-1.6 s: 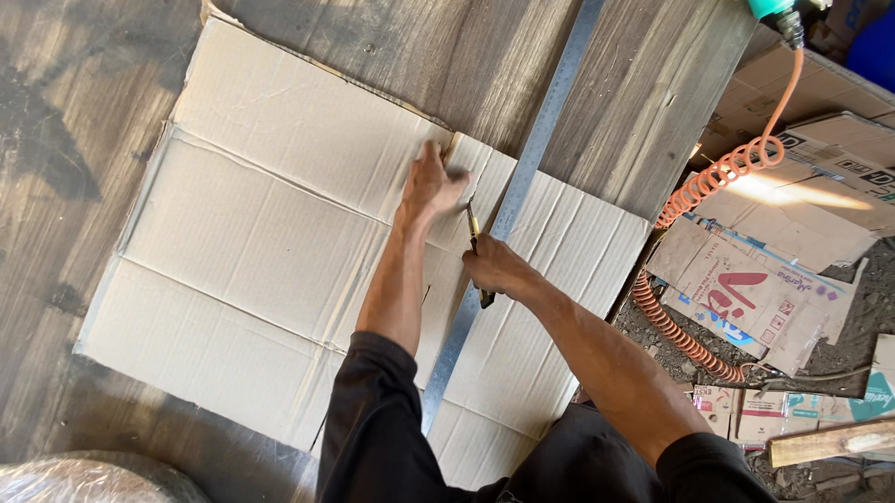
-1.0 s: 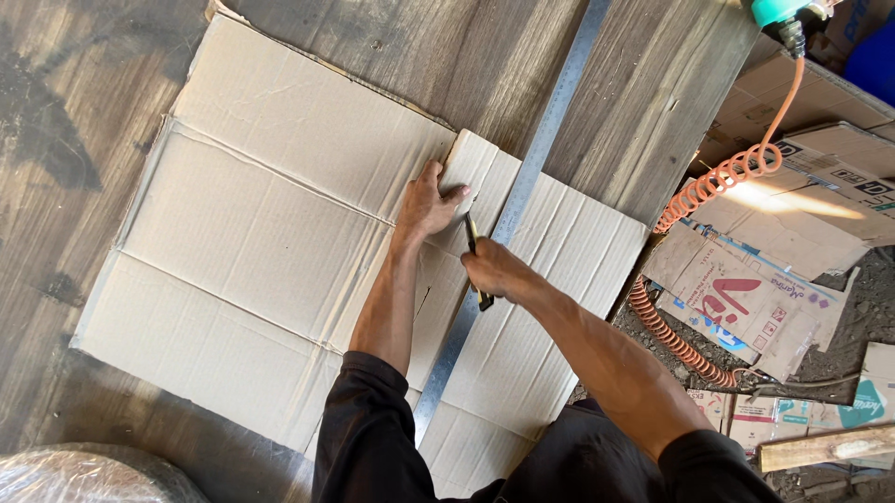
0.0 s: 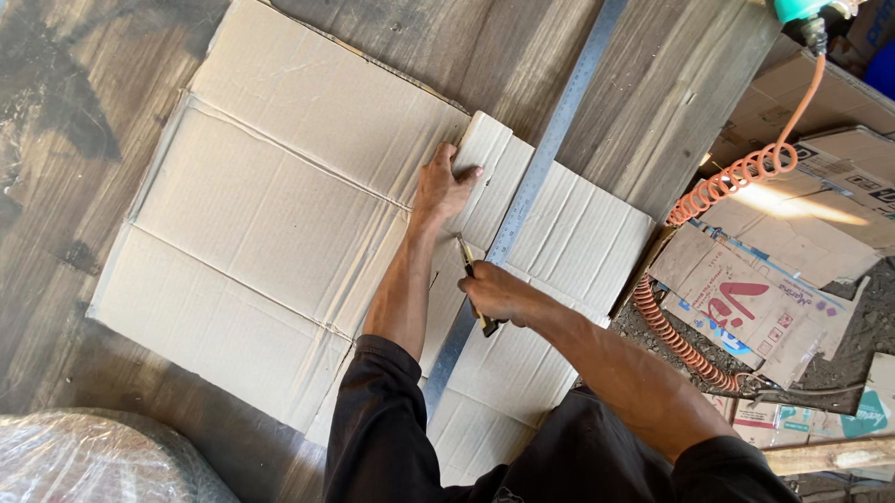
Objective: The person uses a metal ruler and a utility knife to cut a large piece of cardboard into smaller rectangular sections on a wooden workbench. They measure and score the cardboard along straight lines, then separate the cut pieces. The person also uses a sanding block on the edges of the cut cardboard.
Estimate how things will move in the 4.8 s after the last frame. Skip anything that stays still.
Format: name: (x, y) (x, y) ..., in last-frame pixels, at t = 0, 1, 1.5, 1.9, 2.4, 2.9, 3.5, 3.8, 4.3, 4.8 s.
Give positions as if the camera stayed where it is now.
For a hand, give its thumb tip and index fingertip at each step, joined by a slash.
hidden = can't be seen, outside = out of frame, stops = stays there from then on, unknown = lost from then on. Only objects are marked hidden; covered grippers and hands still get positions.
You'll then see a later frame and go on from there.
yellow and black utility knife: (473, 279) (473, 303) (461, 306) (440, 367) (461, 296) (467, 264) (487, 218) (478, 210) (451, 279) (441, 259)
long steel ruler: (550, 144) (550, 144) (550, 144) (550, 144) (550, 144) (550, 144) (550, 144) (550, 144) (550, 144) (527, 191)
squarish cardboard piece with narrow flaps: (287, 228) (287, 232) (283, 217) (282, 198) (207, 280) (223, 309) (242, 244) (220, 279) stops
left hand: (479, 172)/(459, 155) (480, 173)/(462, 155) (493, 174)/(474, 155) (485, 145)/(464, 127) (424, 236)/(373, 185) (387, 317)/(370, 330) (346, 280)/(360, 297) (326, 316)/(353, 318) (462, 375)/(439, 413) (453, 428)/(464, 453)
right hand: (461, 281)/(463, 291) (459, 304)/(462, 317) (449, 308)/(455, 320) (424, 360)/(427, 366) (442, 313)/(455, 310) (437, 275)/(453, 264) (464, 241)/(473, 229) (459, 245)/(469, 224) (467, 287)/(464, 276) (458, 277)/(449, 255)

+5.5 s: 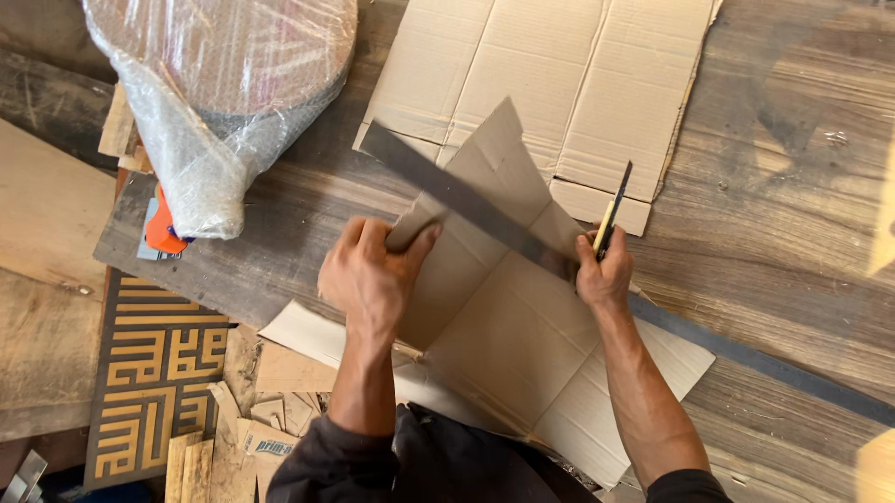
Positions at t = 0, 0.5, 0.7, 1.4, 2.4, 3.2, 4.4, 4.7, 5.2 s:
yellow and black utility knife: (607, 224) (601, 207) (608, 208) (674, 154) (609, 196) (687, 210) (549, 292) (505, 296) (555, 283)
long steel ruler: (629, 300) (630, 281) (638, 287) (701, 245) (686, 261) (767, 242) (796, 330) stops
large flattened cardboard box section: (510, 328) (501, 316) (494, 321) (419, 286) (420, 295) (420, 295) (426, 290) (406, 291) (418, 278)
left hand: (438, 230)/(391, 242) (444, 200)/(402, 170) (393, 221)/(335, 202) (472, 86)/(434, 90) (511, 254)/(453, 216) (466, 247)/(460, 255) (427, 336)/(389, 321) (366, 334)/(320, 343) (386, 308)/(343, 312)
right hand: (582, 234)/(593, 227) (578, 219)/(595, 222) (585, 218)/(602, 219) (660, 174)/(677, 170) (597, 216)/(625, 211) (664, 259)/(709, 227) (553, 312)/(562, 302) (515, 316)/(520, 295) (564, 304)/(572, 275)

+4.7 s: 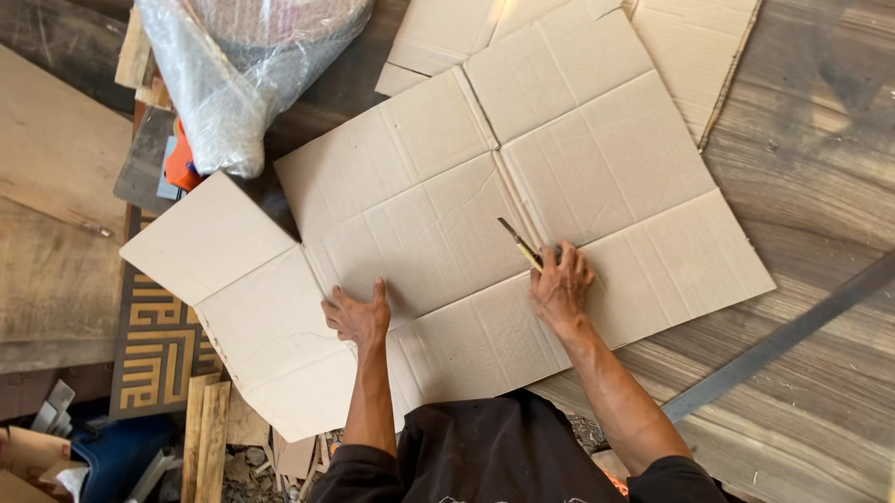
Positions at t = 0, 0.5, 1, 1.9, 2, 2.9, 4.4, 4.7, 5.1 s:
yellow and black utility knife: (527, 251) (581, 241) (598, 244) (625, 242) (612, 238) (679, 168) (719, 199) (654, 192) (650, 226)
large flattened cardboard box section: (427, 240) (440, 228) (457, 236) (501, 226) (499, 221) (551, 166) (712, 91) (725, 99) (731, 109)
left hand: (383, 283)/(338, 288) (405, 257)/(361, 259) (392, 260)/(352, 261) (430, 252)/(405, 251) (426, 249)/(403, 248) (491, 264)/(451, 232) (555, 222)/(539, 187) (474, 185)/(437, 162) (419, 136)/(397, 116)
right hand: (536, 273)/(543, 252) (589, 263)/(600, 233) (602, 264)/(616, 232) (624, 260)/(647, 237) (614, 258)/(636, 227) (678, 180)/(699, 157) (713, 212)/(734, 181) (651, 205)/(676, 179) (644, 237)/(669, 216)

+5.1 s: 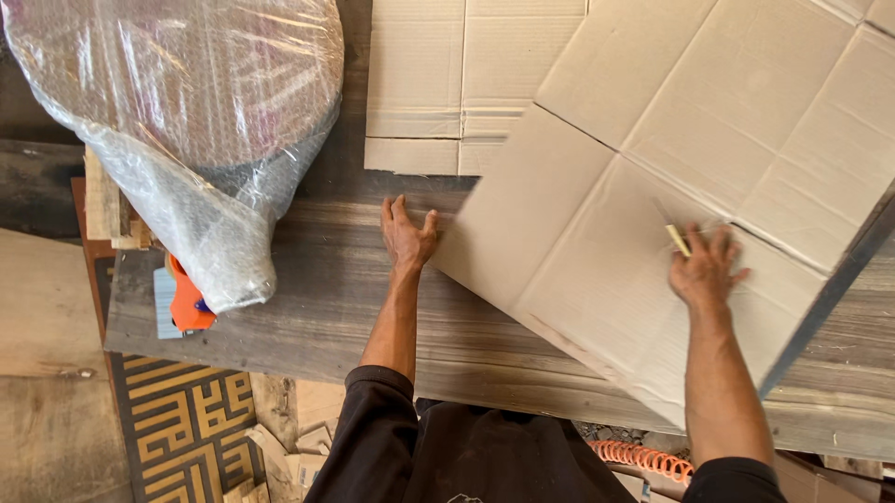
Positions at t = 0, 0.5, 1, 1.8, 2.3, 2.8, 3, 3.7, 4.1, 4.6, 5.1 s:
yellow and black utility knife: (677, 239) (657, 279) (578, 260) (638, 259) (651, 257) (640, 254) (648, 251) (704, 236) (702, 235) (699, 232) (694, 234)
squarish cardboard piece with narrow flaps: (468, 67) (495, 35) (497, 30) (346, 39) (442, 70) (468, 87) (479, 87) (525, 134) (539, 133) (539, 137) (542, 123)
large flattened cardboard box section: (727, 119) (755, 118) (747, 131) (800, 136) stops
left hand: (433, 212)/(401, 197) (404, 151)/(394, 165) (443, 147)/(433, 164) (446, 155)/(460, 146) (559, 247)/(563, 250) (549, 277)/(535, 249) (541, 275)/(533, 250) (590, 308)/(584, 275) (591, 270)/(589, 235) (601, 298)/(589, 256) (607, 293)/(592, 243)
right hand: (675, 251)/(690, 225) (651, 291)/(679, 269) (577, 280)/(603, 250) (636, 274)/(662, 254) (650, 273)/(675, 251) (637, 270)/(664, 248) (647, 266)/(673, 243) (703, 252)/(728, 228) (704, 250)/(728, 227) (702, 248)/(723, 223) (700, 250)/(719, 225)

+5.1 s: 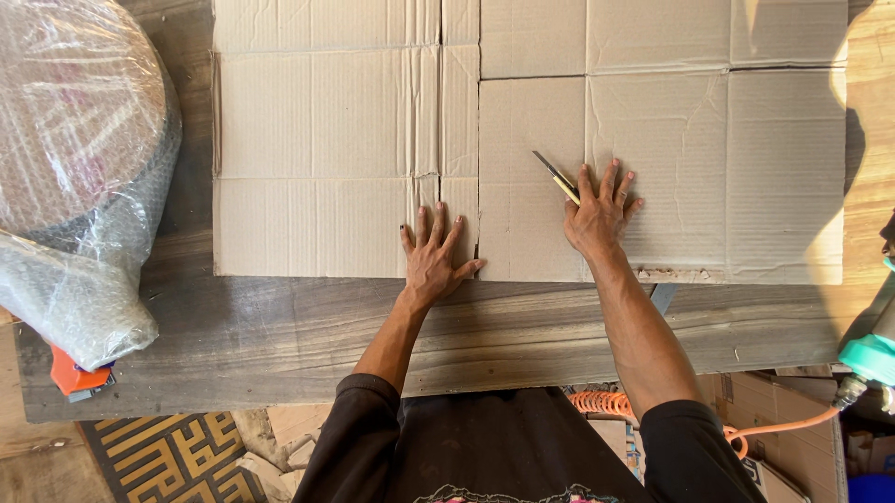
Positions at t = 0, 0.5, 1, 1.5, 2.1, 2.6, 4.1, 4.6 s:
yellow and black utility knife: (562, 184) (563, 186) (529, 183) (464, 173) (470, 187) (481, 201) (495, 199) (580, 232)
squarish cardboard piece with narrow flaps: (345, 115) (346, 122) (342, 121) (318, 133) (338, 139) (334, 131) (326, 124) (339, 118)
left hand: (483, 265)/(461, 218) (482, 273)/(461, 226) (475, 274)/(462, 234) (433, 287)/(427, 235) (452, 298)/(451, 261) (459, 294)/(445, 257) (431, 247)/(413, 224) (437, 226)/(418, 209)
right hand: (569, 200)/(584, 170) (567, 199)/(583, 170) (527, 199)/(538, 181) (453, 185)/(452, 168) (452, 211)/(475, 184) (459, 224)/(476, 200) (470, 215)/(483, 205) (574, 238)/(576, 244)

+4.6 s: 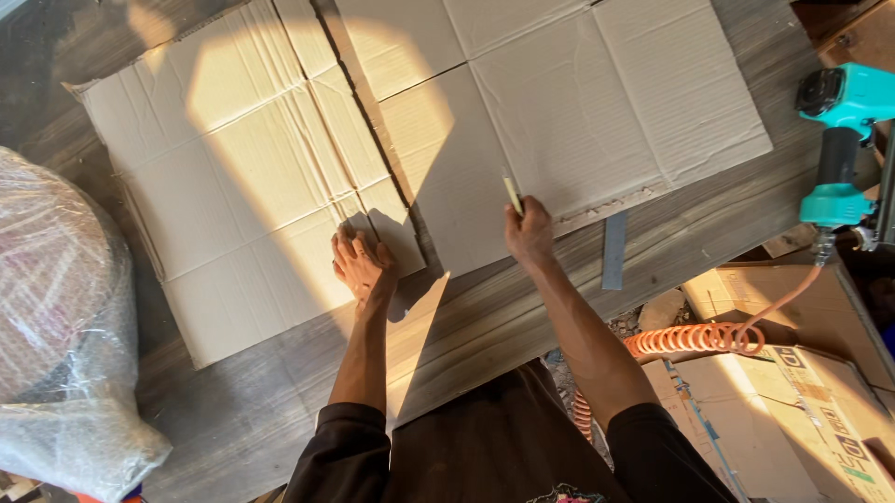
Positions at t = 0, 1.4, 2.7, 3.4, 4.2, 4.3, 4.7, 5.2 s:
yellow and black utility knife: (513, 197) (606, 179) (762, 154) (558, 222) (446, 141) (440, 138) stops
long steel ruler: (614, 251) (606, 251) (768, 90) (657, 75) (557, 66) (551, 65) (542, 73) (538, 81)
left hand: (385, 243)/(362, 235) (473, 228)/(451, 216) (457, 242)/(421, 227) (442, 242)/(405, 209) (367, 202)/(367, 196) (387, 200)/(373, 192) stops
right hand: (510, 205)/(515, 210) (593, 215)/(621, 197) (679, 192)/(722, 179) (510, 235)/(530, 223) (427, 164)/(460, 138) (423, 161)/(455, 134) (437, 165)/(449, 140) (431, 163)/(449, 140)

